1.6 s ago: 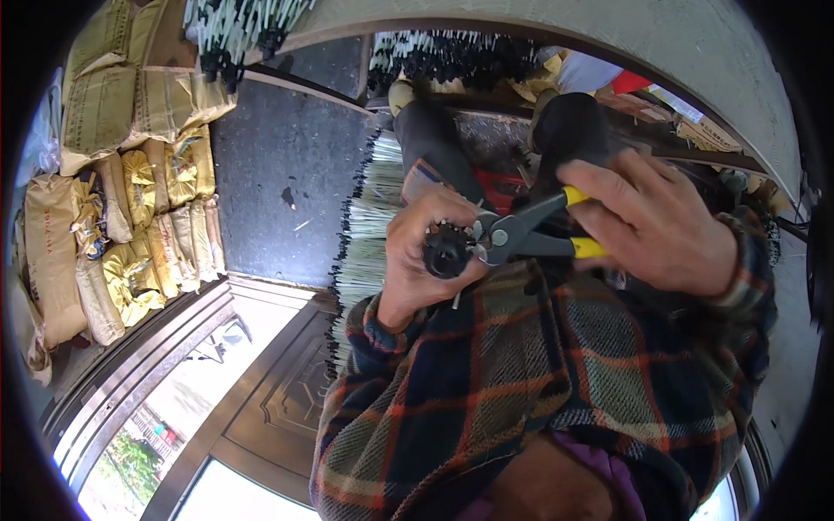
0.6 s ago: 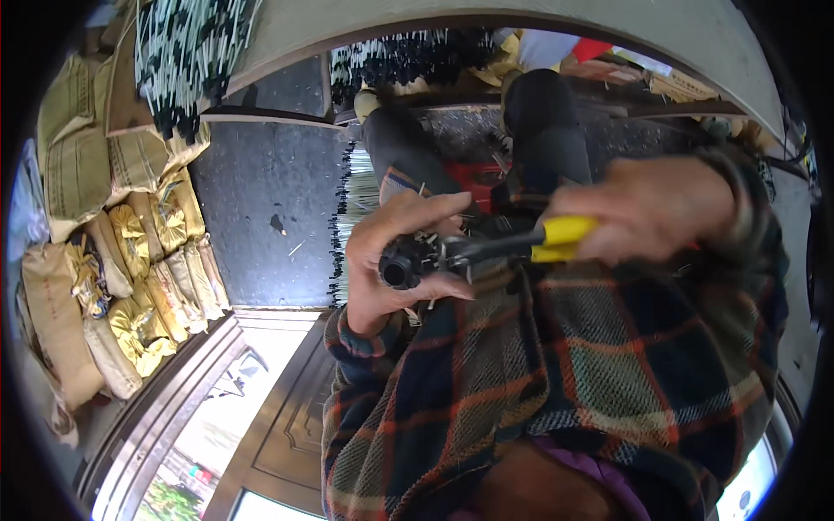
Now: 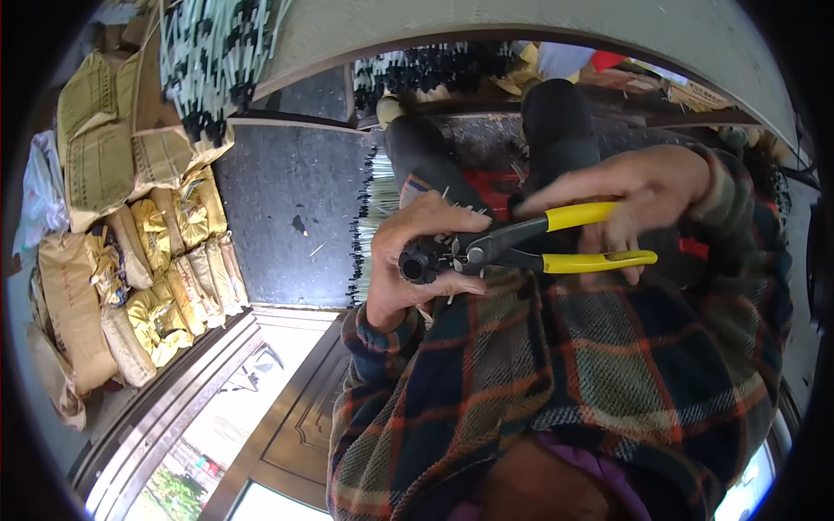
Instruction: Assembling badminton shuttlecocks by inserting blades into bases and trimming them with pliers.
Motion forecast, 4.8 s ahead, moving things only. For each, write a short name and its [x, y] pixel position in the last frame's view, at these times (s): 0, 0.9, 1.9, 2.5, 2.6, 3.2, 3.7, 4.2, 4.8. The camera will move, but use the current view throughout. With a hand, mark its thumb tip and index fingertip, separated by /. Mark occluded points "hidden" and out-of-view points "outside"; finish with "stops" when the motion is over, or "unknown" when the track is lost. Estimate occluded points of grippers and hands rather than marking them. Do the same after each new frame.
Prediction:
yellow-handled pliers: [534, 242] [488, 204] [487, 229] [512, 223] [522, 220] [508, 230] [496, 211] [515, 217] [499, 234]
bundle of white ribs with black tips: [437, 254] [422, 232] [409, 250] [418, 271] [421, 269] [419, 265] [407, 259] [419, 252] [420, 253]
left hand: [489, 298]/[478, 218] [484, 239]/[443, 196] [451, 293]/[422, 228] [453, 260]/[426, 233] [456, 263]/[426, 232] [475, 285]/[428, 241] [472, 297]/[424, 227] [472, 303]/[443, 218] [419, 274]/[428, 228]
right hand: [609, 260]/[541, 213] [522, 217]/[533, 189] [514, 253]/[510, 220] [555, 200]/[545, 179] [551, 194]/[533, 166] [552, 207]/[541, 173] [548, 187]/[534, 156] [569, 234]/[559, 209] [527, 250]/[518, 222]

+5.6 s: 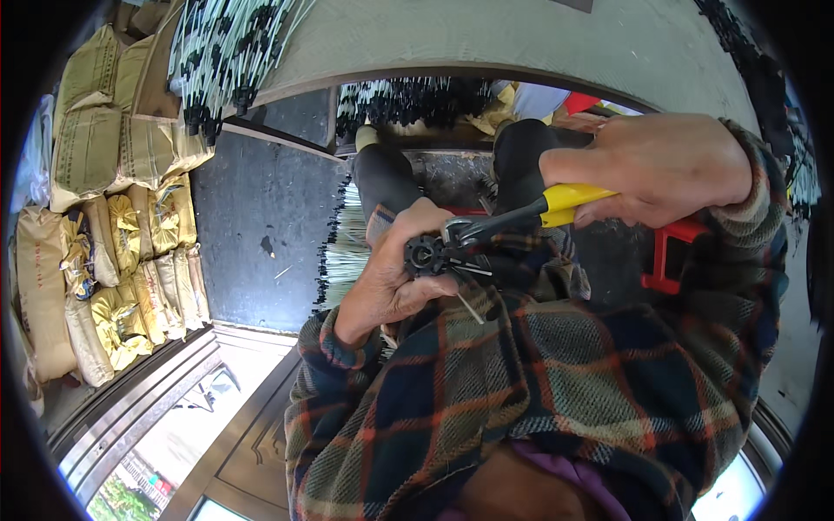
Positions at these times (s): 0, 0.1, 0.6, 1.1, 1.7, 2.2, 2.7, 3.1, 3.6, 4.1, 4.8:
yellow-handled pliers: [532, 212] [521, 212] [537, 17] [563, 41] stops
bundle of white ribs with black tips: [437, 255] [427, 246] [336, 249] [414, 270] [447, 253] [454, 278] [425, 282] [411, 281] [400, 291] [408, 292] [425, 286]
left hand: [456, 299]/[452, 227] [465, 287]/[448, 208] [203, 277]/[222, 230] [343, 217]/[375, 198] [425, 270]/[427, 234] [432, 291]/[436, 277] [405, 297]/[401, 280] [398, 299]/[389, 286] [390, 296]/[387, 284] [413, 296]/[406, 286] [353, 265]/[355, 262]
right hand: [584, 229]/[567, 192] [573, 226]/[553, 189] [549, 54]/[557, 15] [421, 272]/[397, 261] [457, 210]/[441, 225] [467, 279]/[453, 266] [471, 308]/[480, 301] [430, 291]/[435, 281] [414, 308]/[414, 277] [416, 288]/[411, 263] [474, 326]/[482, 312]

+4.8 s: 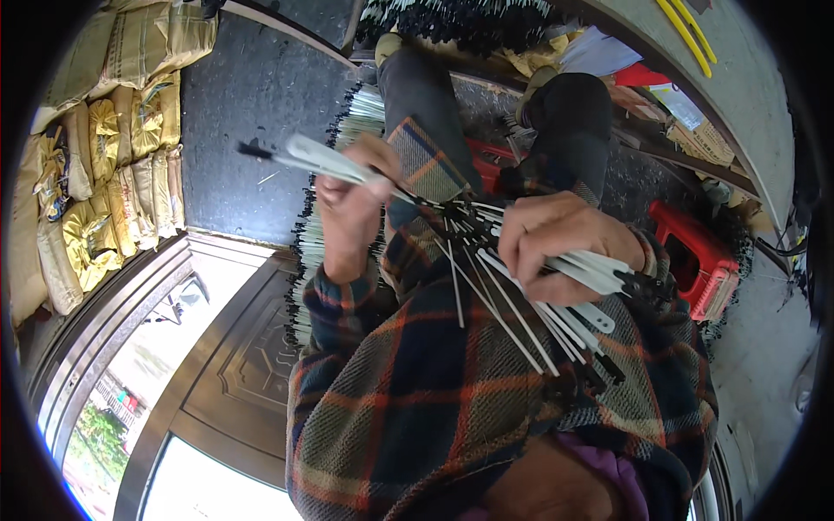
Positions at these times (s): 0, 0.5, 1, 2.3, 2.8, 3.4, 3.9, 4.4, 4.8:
bundle of white ribs with black tips: [476, 234] [481, 242] [493, 244] [417, 230] [443, 207] [408, 148] [439, 143] [424, 94] [399, 157]
left hand: [382, 187]/[382, 183] [474, 226]/[478, 191] [487, 240]/[484, 217] [386, 212]/[405, 222] [426, 181]/[426, 190] [393, 127]/[371, 76] [435, 133]/[407, 84] [391, 80]/[363, 48] [368, 147]/[363, 146]
right hand: [526, 296]/[537, 282] [492, 241]/[506, 234] [497, 192]/[519, 197] [454, 216]/[442, 201] [461, 192]/[466, 145] [574, 88]/[569, 59] [531, 149]/[537, 143] [496, 186]/[500, 162] [613, 164]/[607, 159]

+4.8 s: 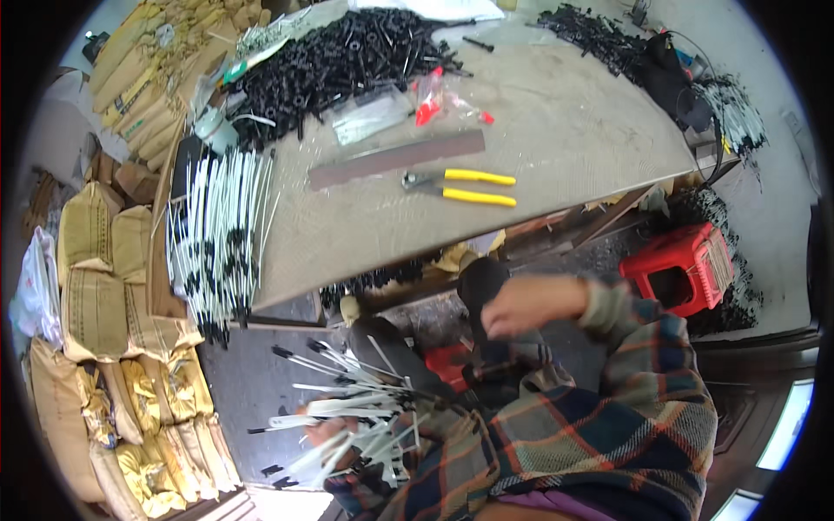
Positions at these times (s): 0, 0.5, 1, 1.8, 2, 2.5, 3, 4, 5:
bundle of white ribs with black tips: [362, 410] [399, 393] [410, 412] [428, 429] [434, 429] [437, 425] [428, 432] [425, 432] [429, 439]
black plastic hub piece: hidden [448, 69] [484, 73] [428, 418] [439, 416] [437, 412] [424, 420] [423, 422] [432, 431]
left hand: [342, 412]/[341, 412] [363, 363]/[364, 347] [395, 418]/[398, 397] [435, 435]/[427, 405] [441, 432]/[432, 404] [440, 420]/[416, 407] [435, 437]/[417, 426] [425, 436]/[411, 414] [432, 440]/[416, 417]
right hand: [492, 331]/[491, 328] [454, 71]/[457, 73] [495, 87]/[495, 79] [457, 386]/[411, 368] [455, 422]/[423, 379] [439, 411]/[426, 409] [429, 412]/[425, 413] [434, 436]/[427, 405] [451, 434]/[426, 420]

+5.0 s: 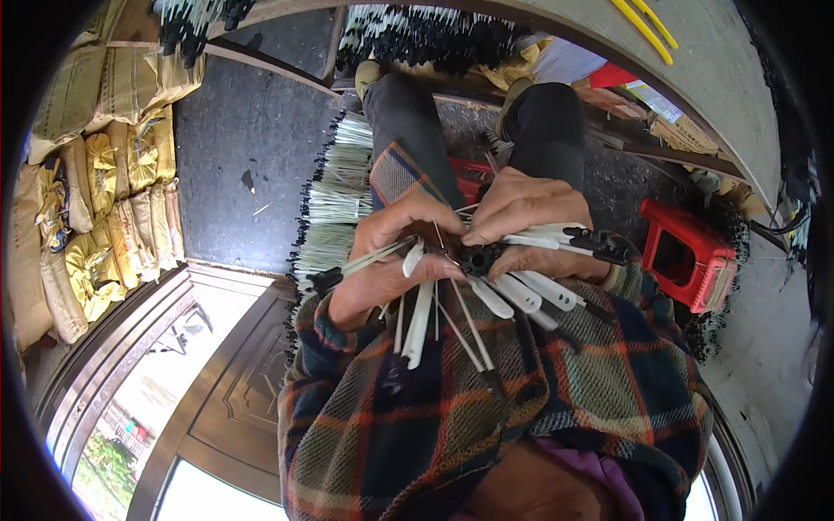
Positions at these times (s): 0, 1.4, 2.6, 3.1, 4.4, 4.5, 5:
bundle of white ribs with black tips: [463, 270] [430, 140] [435, 254] [442, 265] [397, 178] [403, 191] [374, 173]
black plastic hub piece: [477, 260] hidden [436, 248] [440, 261] [395, 201] [400, 197] [369, 197]
left hand: [462, 272]/[455, 227] [391, 221]/[344, 157] [459, 272]/[448, 222] [471, 273]/[450, 232] [426, 200]/[418, 190] [423, 200]/[417, 188] [407, 195]/[388, 183]
right hand: [499, 277]/[480, 240] [438, 135]/[455, 108] [468, 244]/[458, 240] [456, 263]/[461, 241] [621, 72]/[623, 31] [746, 81]/[748, 78] [617, 17]/[640, 11]

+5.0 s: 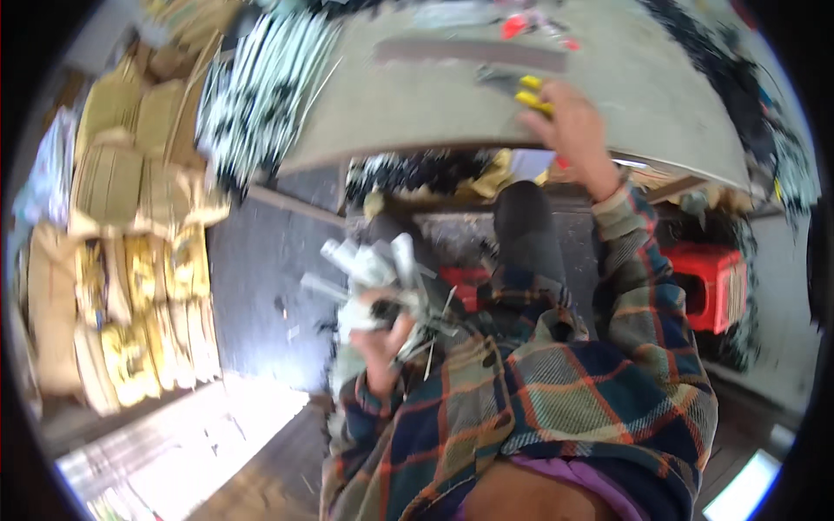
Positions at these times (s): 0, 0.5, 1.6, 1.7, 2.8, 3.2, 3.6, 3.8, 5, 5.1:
yellow-handled pliers: [524, 91] [524, 91] [471, 290] [472, 291] [443, 284] [466, 294] [469, 316] [473, 321] [472, 308] [472, 309]
bundle of white ribs with black tips: [384, 293] [387, 302] [440, 348] [440, 349] [434, 353] [432, 348] [431, 352] [429, 354] [428, 345] [429, 346]
black plastic hub piece: [383, 311] [395, 312] [439, 349] [439, 350] [432, 353] [431, 347] [428, 350] [427, 353] [429, 344] [430, 346]
left hand: [411, 306]/[396, 299] [416, 303]/[406, 289] [455, 345]/[449, 325] [454, 345]/[447, 327] [449, 351]/[442, 334] [446, 340]/[443, 314] [447, 348]/[443, 322] [446, 348]/[441, 321] [464, 350]/[439, 307] [466, 352]/[441, 307]
right hand: [531, 115]/[546, 99] [406, 133]/[388, 107] [506, 262]/[489, 252] [506, 262]/[490, 252] [465, 243]/[453, 246] [478, 243]/[473, 244] [495, 282]/[482, 286] [505, 296]/[493, 295] [502, 285]/[477, 271] [501, 284]/[479, 271]

